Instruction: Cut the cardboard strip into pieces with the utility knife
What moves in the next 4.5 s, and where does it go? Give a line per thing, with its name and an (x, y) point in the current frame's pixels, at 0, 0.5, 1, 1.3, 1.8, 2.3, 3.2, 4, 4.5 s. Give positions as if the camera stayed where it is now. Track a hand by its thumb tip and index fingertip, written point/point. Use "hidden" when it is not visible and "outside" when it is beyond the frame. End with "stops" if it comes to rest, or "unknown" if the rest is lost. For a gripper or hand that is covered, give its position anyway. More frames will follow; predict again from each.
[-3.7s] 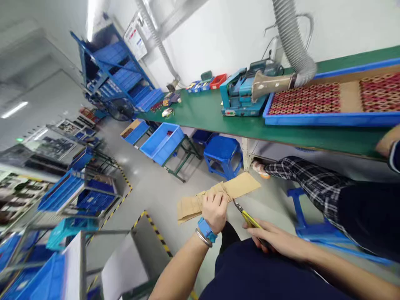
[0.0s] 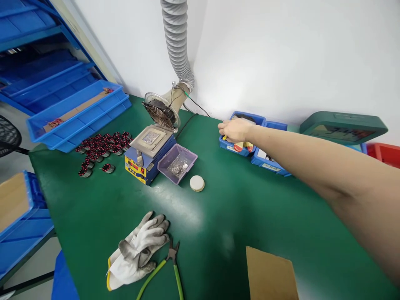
brown cardboard strip: (271, 277) (273, 273) (276, 275) (273, 274) (269, 270) outside outside outside outside
left hand: (166, 261)/(164, 239) (116, 235)/(125, 226) (114, 239)/(121, 226) (117, 240)/(123, 225) (133, 239)/(141, 226) outside/(225, 271) outside outside outside
right hand: (209, 137)/(208, 136) (212, 136)/(218, 135) (209, 136)/(211, 129) (209, 134)/(212, 127) (214, 120)/(218, 116) outside/(394, 293) outside unknown

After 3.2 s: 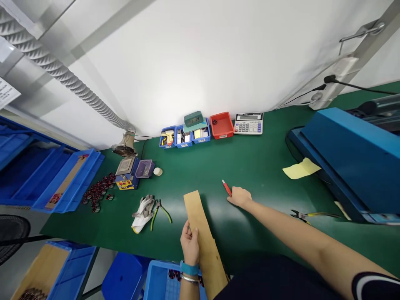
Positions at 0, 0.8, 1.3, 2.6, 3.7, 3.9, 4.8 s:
brown cardboard strip: (204, 242) (234, 210) (238, 217) (240, 214) (241, 206) stops
red utility knife: (227, 189) (286, 238) (280, 242) (274, 235) (255, 225) (255, 225) (251, 226)
left hand: (178, 224)/(171, 218) (204, 216)/(204, 209) (207, 222)/(207, 215) (210, 222)/(212, 217) (213, 223)/(216, 217) stops
right hand: (210, 197)/(212, 195) (264, 234)/(264, 244) (262, 240)/(261, 246) (255, 236)/(257, 240) (251, 239)/(237, 223) (250, 239)/(237, 224) (253, 243)/(233, 224)

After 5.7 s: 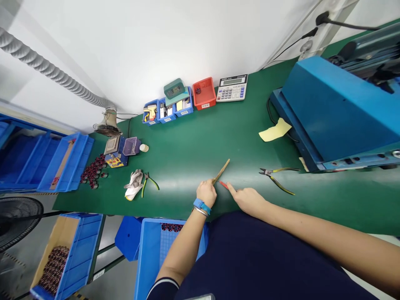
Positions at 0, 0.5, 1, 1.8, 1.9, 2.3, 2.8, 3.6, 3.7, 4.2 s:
brown cardboard strip: (219, 174) (219, 175) (207, 185) (209, 182) (209, 183) (211, 188) (211, 185) stops
red utility knife: (224, 185) (223, 185) (231, 189) (219, 175) (218, 178) (219, 178) (215, 177) (212, 175) stops
left hand: (191, 183)/(194, 180) (191, 184)/(193, 182) (186, 182)/(188, 179) (193, 206)/(201, 201) (193, 210)/(201, 202) (199, 190)/(191, 178) stops
right hand: (219, 194)/(208, 182) (221, 193)/(208, 182) (227, 196)/(213, 185) (199, 186)/(198, 182) (199, 188)/(198, 184) (202, 187)/(203, 188) (205, 185)/(200, 178) (202, 183)/(200, 176) (202, 184)/(199, 176) (201, 187)/(197, 178)

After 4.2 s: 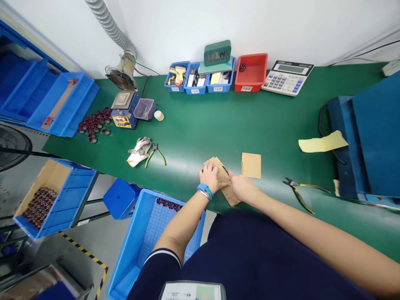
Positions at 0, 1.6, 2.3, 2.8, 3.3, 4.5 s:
brown cardboard strip: (223, 181) (222, 183) (223, 186) (223, 187) (222, 187) (214, 196)
red utility knife: (228, 174) (232, 182) (238, 192) (245, 190) (249, 190) (270, 173)
left hand: (210, 183)/(200, 168) (211, 183)/(198, 167) (209, 183)/(196, 167) (207, 185)/(196, 169) (207, 185)/(196, 168) (202, 194)/(180, 174)
right hand: (215, 182)/(211, 171) (222, 188)/(214, 177) (225, 197)/(215, 182) (236, 191)/(218, 183) (243, 190)/(222, 185) (200, 189)/(202, 190)

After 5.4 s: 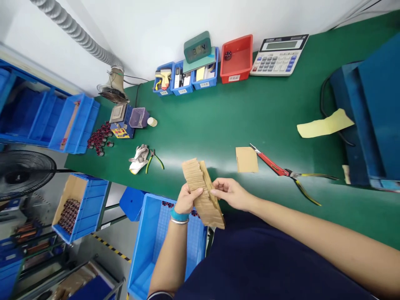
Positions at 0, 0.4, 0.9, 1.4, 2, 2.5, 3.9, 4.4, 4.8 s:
brown cardboard strip: (204, 194) (203, 209) (205, 207) (202, 199) (192, 184) (213, 185) (226, 191) (224, 189) (230, 190)
left hand: (186, 188)/(186, 183) (183, 201)/(185, 198) (190, 204)/(192, 199) (188, 198)/(192, 198) (179, 180)/(180, 177) (199, 180)/(201, 175) (209, 179)/(208, 169) (206, 178)/(205, 168) (214, 177)/(212, 169)
right hand: (191, 192)/(195, 192) (188, 205)/(188, 205) (194, 209)/(192, 208) (196, 203)/(192, 203) (200, 177)/(197, 179) (202, 177)/(208, 183) (209, 194)/(221, 196) (225, 189)/(227, 192) (214, 192)/(220, 194)

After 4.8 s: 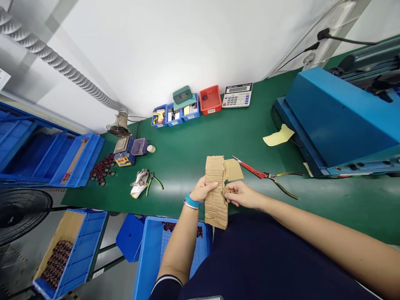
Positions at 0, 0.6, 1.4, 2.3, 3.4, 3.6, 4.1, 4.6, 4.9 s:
brown cardboard strip: (216, 192) (211, 189) (194, 178) (255, 215) hidden hidden hidden hidden hidden
left hand: (201, 182)/(200, 178) (197, 179)/(197, 174) (179, 168)/(176, 166) (227, 189)/(224, 182) unknown
right hand: (204, 196)/(210, 197) (206, 183)/(212, 187) (214, 176)/(219, 181) (252, 214)/(256, 218) unknown

